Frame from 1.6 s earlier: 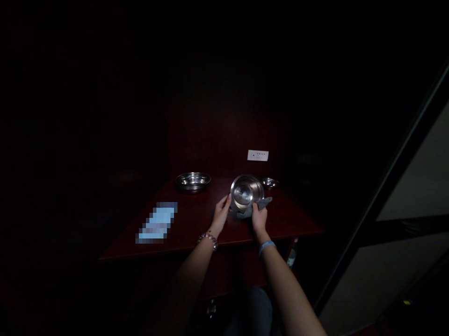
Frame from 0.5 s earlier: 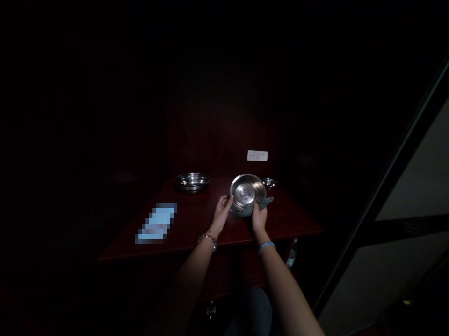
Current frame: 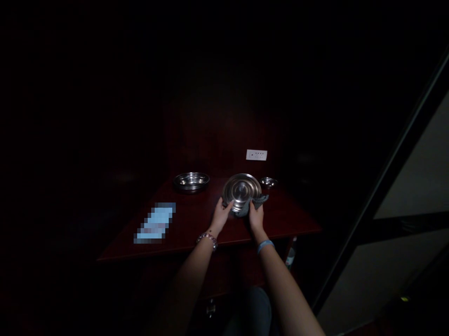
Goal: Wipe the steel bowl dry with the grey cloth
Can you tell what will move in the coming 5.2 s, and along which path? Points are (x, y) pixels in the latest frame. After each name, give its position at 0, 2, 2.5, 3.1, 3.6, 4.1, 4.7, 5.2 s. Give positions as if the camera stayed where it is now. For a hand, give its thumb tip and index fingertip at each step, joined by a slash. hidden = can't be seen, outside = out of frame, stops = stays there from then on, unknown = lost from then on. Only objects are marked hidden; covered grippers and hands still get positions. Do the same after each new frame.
grey cloth: (253, 204) (244, 211) stops
right hand: (251, 201)/(252, 198) (246, 203)/(244, 205) stops

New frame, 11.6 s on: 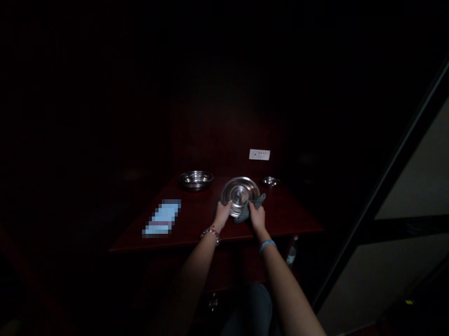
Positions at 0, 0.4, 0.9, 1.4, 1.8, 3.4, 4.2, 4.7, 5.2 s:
grey cloth: (247, 210) (248, 210) (247, 210) (247, 209) (248, 210) (247, 209) (250, 207) (262, 199) (254, 200)
right hand: (250, 202)/(247, 204) (250, 203)/(247, 204) (250, 202)/(247, 204) (250, 203)/(247, 205) (250, 203)/(247, 205) (252, 202)/(249, 204) (254, 201)/(251, 203) (255, 198)/(260, 194) (265, 195)/(254, 193)

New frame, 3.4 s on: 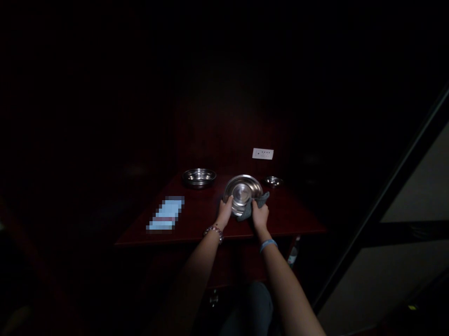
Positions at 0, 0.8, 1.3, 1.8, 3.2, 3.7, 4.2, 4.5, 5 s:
steel bowl: (243, 194) (247, 191) (244, 195) (236, 192) (241, 208) (240, 206) (240, 205) (239, 203) (260, 192)
grey cloth: (250, 208) (252, 206) (264, 198) (256, 202) (265, 209) stops
small steel bowl: (274, 181) (274, 181) (274, 181) (274, 181) (268, 180) (243, 199) (240, 198) (239, 200) (260, 190)
left hand: (233, 196)/(231, 196) (243, 202)/(242, 195) (232, 193)/(231, 191) (227, 195)/(227, 193) (226, 202)/(226, 200) (225, 197)/(227, 198) (221, 198)/(230, 200) (221, 198)/(228, 199) (228, 198)/(229, 200)
right hand: (254, 201)/(251, 203) (256, 200)/(253, 202) (257, 197)/(262, 194) (268, 194)/(256, 192) (271, 188)/(268, 187) (254, 212)/(251, 214) (250, 213)/(243, 209) (253, 198)/(257, 191) unknown

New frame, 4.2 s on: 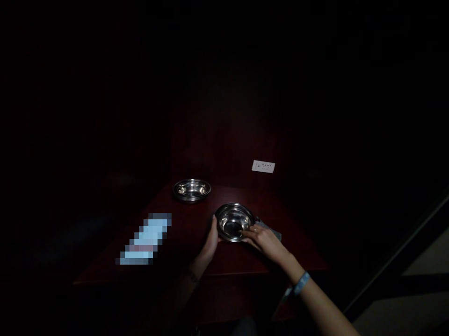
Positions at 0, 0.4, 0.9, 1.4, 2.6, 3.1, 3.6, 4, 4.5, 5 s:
steel bowl: (235, 225) (234, 224) (259, 210) (275, 201) stops
small steel bowl: (235, 221) (234, 220) (259, 208) (275, 199) stops
steel bowl: (192, 189) (192, 189) (192, 189) (192, 189) (192, 189) (193, 189) (221, 185) (230, 224) (225, 232) (224, 231)
left hand: (215, 216)/(224, 217) (214, 217)/(223, 216) (222, 218)/(223, 217) (243, 245)/(244, 235) (207, 195)/(202, 198) (202, 191)/(200, 193) (219, 205)/(225, 200) (222, 248)/(231, 246) (219, 254)/(228, 254) (219, 252)/(228, 248)
right hand: (245, 240)/(238, 233) (250, 221)/(255, 211) unknown

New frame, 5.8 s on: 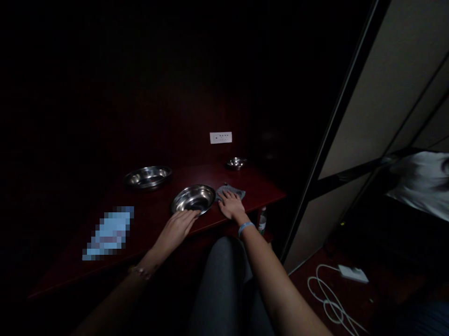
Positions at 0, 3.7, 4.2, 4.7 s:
grey cloth: (230, 194) (214, 192) (217, 194) (216, 196)
steel bowl: (194, 201) (200, 193) (202, 191) (204, 190)
left hand: (196, 219)/(201, 214) (184, 192)/(187, 188) (195, 193)/(195, 188) unknown
right hand: (218, 202)/(219, 194) (213, 190)/(216, 190) (214, 192)/(217, 191) (214, 196)/(217, 190)

